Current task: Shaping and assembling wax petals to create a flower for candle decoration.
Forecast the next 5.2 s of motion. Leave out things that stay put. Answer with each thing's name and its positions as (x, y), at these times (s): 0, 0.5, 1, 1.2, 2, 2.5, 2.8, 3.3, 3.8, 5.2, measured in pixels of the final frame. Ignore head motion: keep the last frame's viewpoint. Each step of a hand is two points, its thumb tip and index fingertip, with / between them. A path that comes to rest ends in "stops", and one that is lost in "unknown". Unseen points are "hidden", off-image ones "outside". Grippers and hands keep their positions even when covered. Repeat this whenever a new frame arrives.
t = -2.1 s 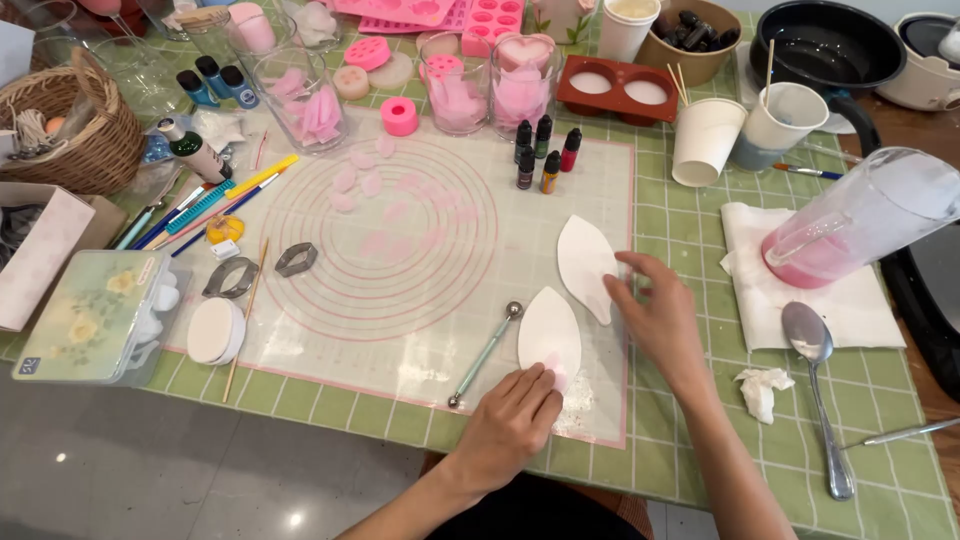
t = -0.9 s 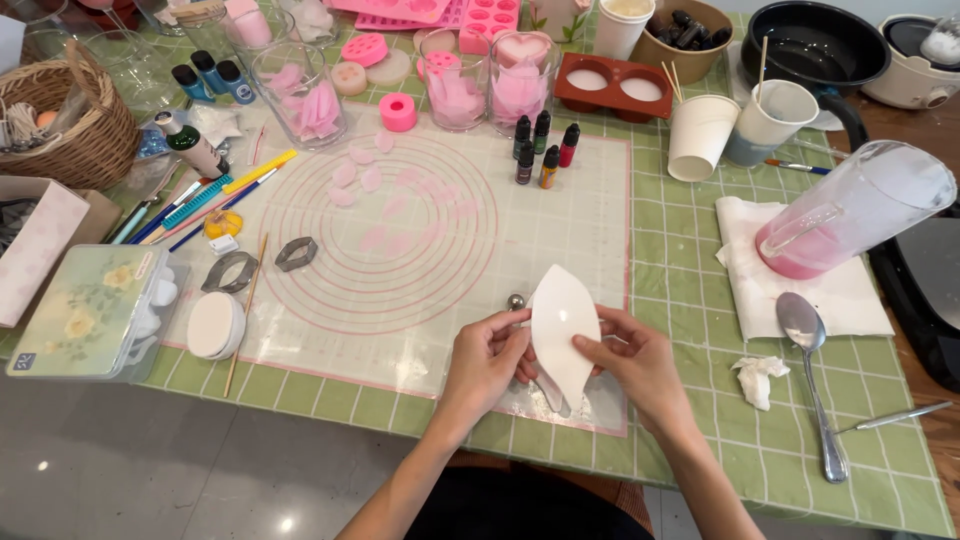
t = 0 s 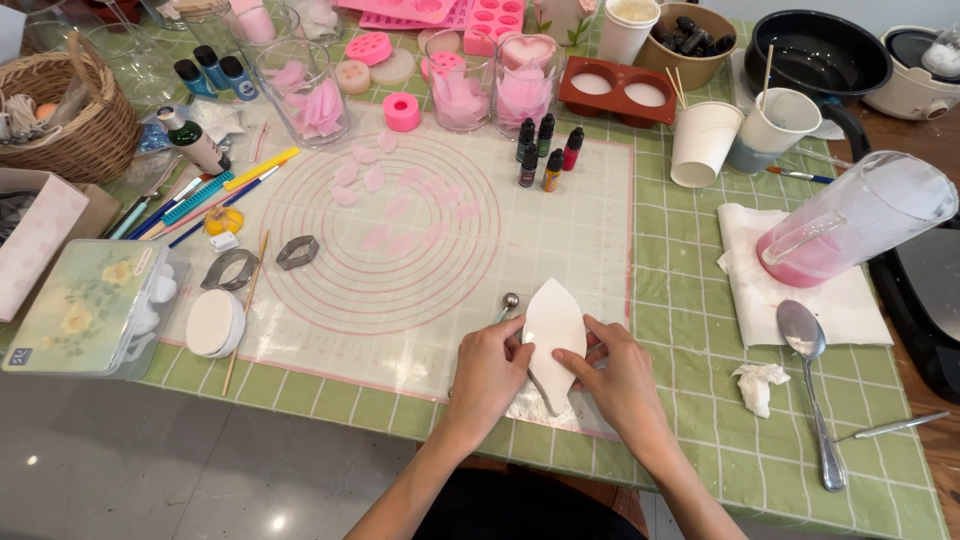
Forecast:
white leaf-shaped veiner mold, smooth-backed half: (554, 339) (556, 335) (560, 331) (562, 327) (561, 321) stops
left hand: (531, 348)/(526, 315) (540, 372)/(538, 361) (549, 412)/(552, 398) (562, 402)/(558, 389) (545, 373)/(558, 372) (561, 392)/(562, 365) (551, 372)/(554, 362) (546, 372)/(556, 359) (558, 372)/(563, 360) (548, 361)/(551, 348)
right hand: (556, 356)/(584, 317) (588, 349)/(588, 321) (600, 404)/(575, 379) (577, 405)/(576, 377) (582, 398)/(579, 356) (583, 380)/(574, 359) (583, 379)/(575, 357) (581, 375)/(574, 356) (587, 373)/(578, 356) (589, 369)/(576, 343)

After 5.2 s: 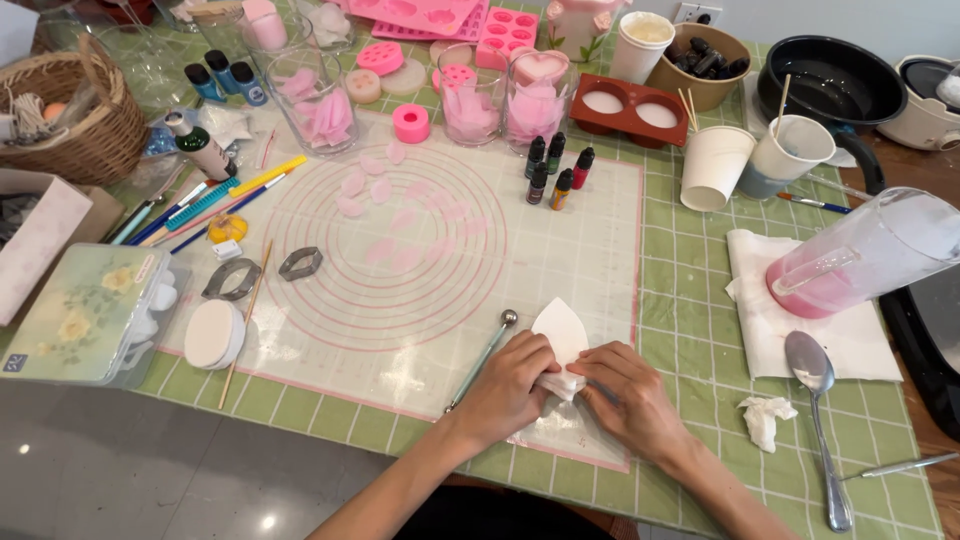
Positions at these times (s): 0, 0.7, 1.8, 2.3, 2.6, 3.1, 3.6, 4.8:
left hand: (546, 384)/(549, 372) (539, 389)/(553, 360) (537, 374)/(548, 356) (551, 381)/(559, 362) (542, 381)/(557, 358) (531, 373)/(550, 362) (572, 405)/(566, 373) (569, 381)/(557, 374)
right hand: (587, 392)/(574, 366) (590, 385)/(576, 365) (587, 373)/(569, 353) (596, 375)/(568, 355) (590, 376)/(563, 354) (580, 386)/(573, 364) (584, 388)/(576, 373) (565, 434)/(547, 409)

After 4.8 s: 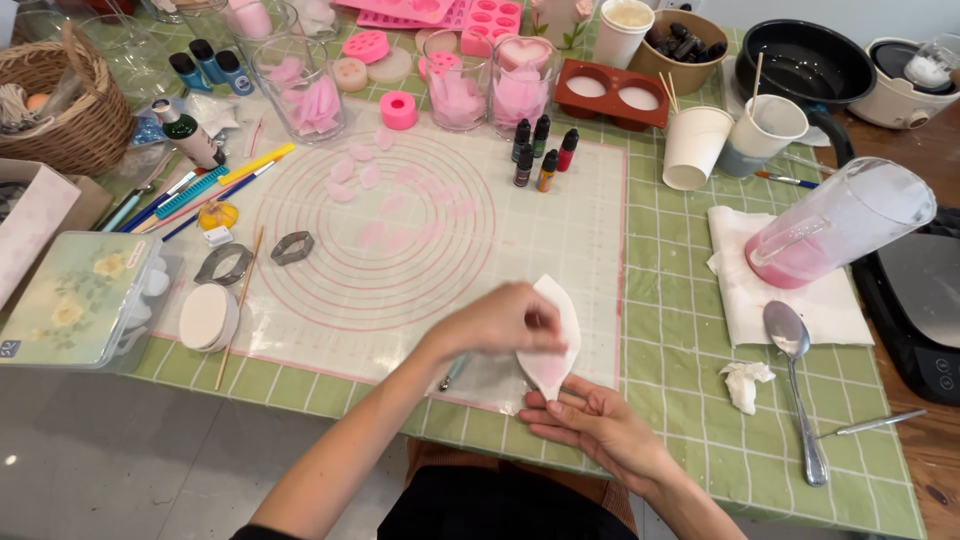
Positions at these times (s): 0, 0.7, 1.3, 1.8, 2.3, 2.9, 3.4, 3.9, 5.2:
white leaf-shaped veiner mold, smooth-backed half: (557, 306) (567, 240) stops
white leaf-shaped veiner mold, textured half: (546, 360) (530, 284) stops
mint-handled metal ball tool: (456, 369) (456, 369) (456, 369) (456, 369) (469, 305) (546, 326) (541, 324) (541, 320) (561, 313)
thin pink wax petal: (550, 366) (551, 357) (533, 304) (588, 337) (579, 317) (583, 330) (584, 326) (580, 323) (594, 321)
left hand: (560, 352)/(548, 346) (568, 374)/(557, 348) (520, 306)/(527, 303) (598, 360)/(589, 340) (459, 323)/(454, 322) (541, 346)/(532, 343) (551, 347)/(528, 346) (537, 331)/(518, 343) (557, 328)/(543, 333)
right hand: (556, 404)/(539, 383) (566, 387)/(546, 377) (604, 339)/(556, 352) (629, 291)/(562, 263) (600, 271)/(560, 255) (621, 279)/(563, 276) (624, 273)/(561, 273) (616, 275)/(568, 275) (652, 272)/(572, 263)

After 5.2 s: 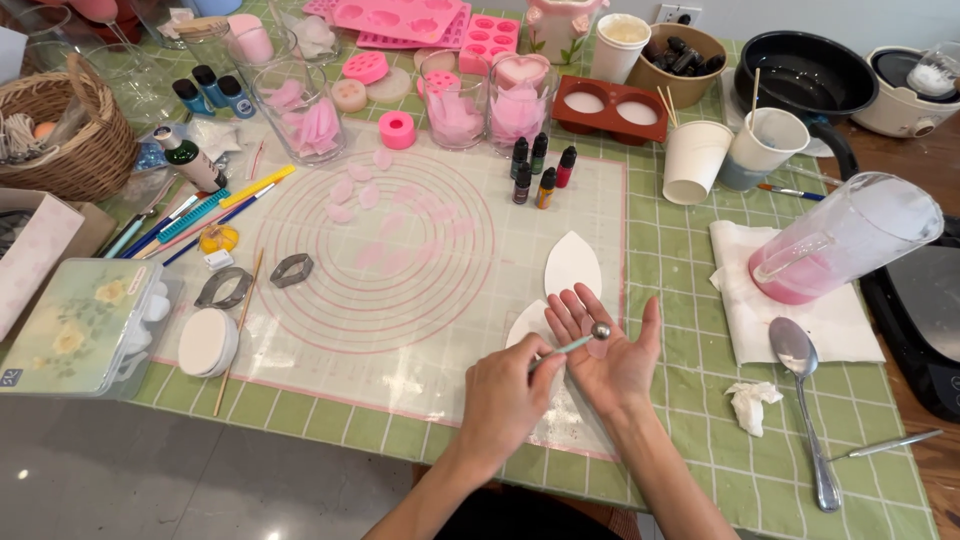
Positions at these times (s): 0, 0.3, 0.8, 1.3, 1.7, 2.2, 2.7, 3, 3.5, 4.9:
mint-handled metal ball tool: (566, 348) (578, 380) (572, 372) (560, 356) (569, 357) (505, 313) (468, 351) stops
thin pink wax petal: (600, 347) (605, 345) (604, 346) (600, 344) (600, 340) (596, 340) (552, 350) (533, 343) (536, 351) (553, 307)
left hand: (562, 357)/(548, 361) (558, 407)/(566, 397) (569, 382)/(556, 389) (553, 367)/(544, 370) (566, 363)/(555, 368) (504, 327)/(503, 328) (544, 338)/(530, 342) (529, 335)/(514, 336) (528, 349)/(532, 340) (529, 320)/(529, 311)
right hand: (658, 297)/(576, 287) (665, 300)/(579, 283) (644, 298)/(587, 283) (644, 297)/(593, 284) (644, 299)/(575, 286) (635, 294)/(577, 281) (590, 297)/(535, 282) (551, 348)/(524, 341) (552, 352)/(526, 367) (566, 307)/(544, 296)

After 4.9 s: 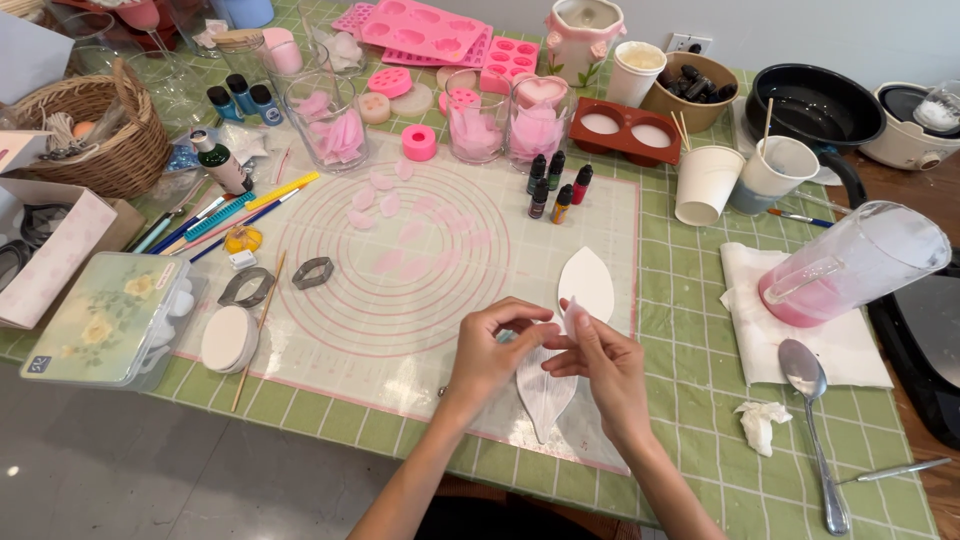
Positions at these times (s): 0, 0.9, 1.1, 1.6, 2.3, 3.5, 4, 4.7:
white leaf-shaped veiner mold, smooth-backed half: (585, 282) (585, 282) (585, 282) (585, 282) (585, 282) (585, 282) (594, 299) (590, 353)
thin pink wax petal: (573, 316) (478, 249) (445, 194) hidden hidden (461, 188) stops
thin pink wax petal: (444, 260) hidden hidden hidden hidden (485, 290) (566, 383) (558, 398)
left hand: (549, 328)/(549, 319) (484, 246)/(478, 249) (440, 189)/(432, 189) (415, 183)/(420, 180) (426, 203)/(433, 193) (487, 278)/(490, 258) (563, 383)/(570, 378) (534, 436)/(555, 422)
right hand: (585, 317)/(562, 306) (566, 324)/(554, 313) (573, 320)/(559, 315) (574, 322)/(560, 320) (574, 326)/(557, 326) (612, 305)/(631, 280) (594, 317)/(625, 264) (604, 378)/(606, 324)

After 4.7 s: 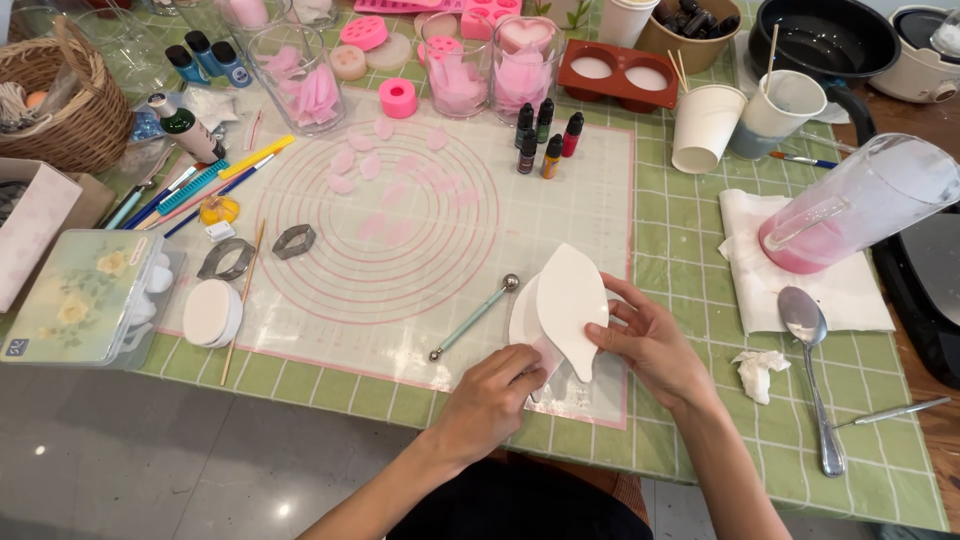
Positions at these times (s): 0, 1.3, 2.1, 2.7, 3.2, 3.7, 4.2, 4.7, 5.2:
white leaf-shaped veiner mold, smooth-backed half: (573, 307) (544, 328) (543, 313) (539, 317) (541, 317) (542, 316) (546, 309) stops
left hand: (521, 393)/(541, 377) (518, 349)/(517, 327) (536, 408)/(538, 389) (529, 402)/(534, 389) (536, 396)/(538, 377) (524, 376)/(538, 365) (534, 373)/(541, 360) (528, 357)/(537, 353) (532, 361)/(542, 351)
right hand: (590, 332)/(592, 278) (545, 365)/(565, 312) (581, 398)/(557, 370) (570, 396)/(554, 376) (559, 389)/(551, 369) (576, 388)/(564, 350) (564, 370)/(561, 351) stops

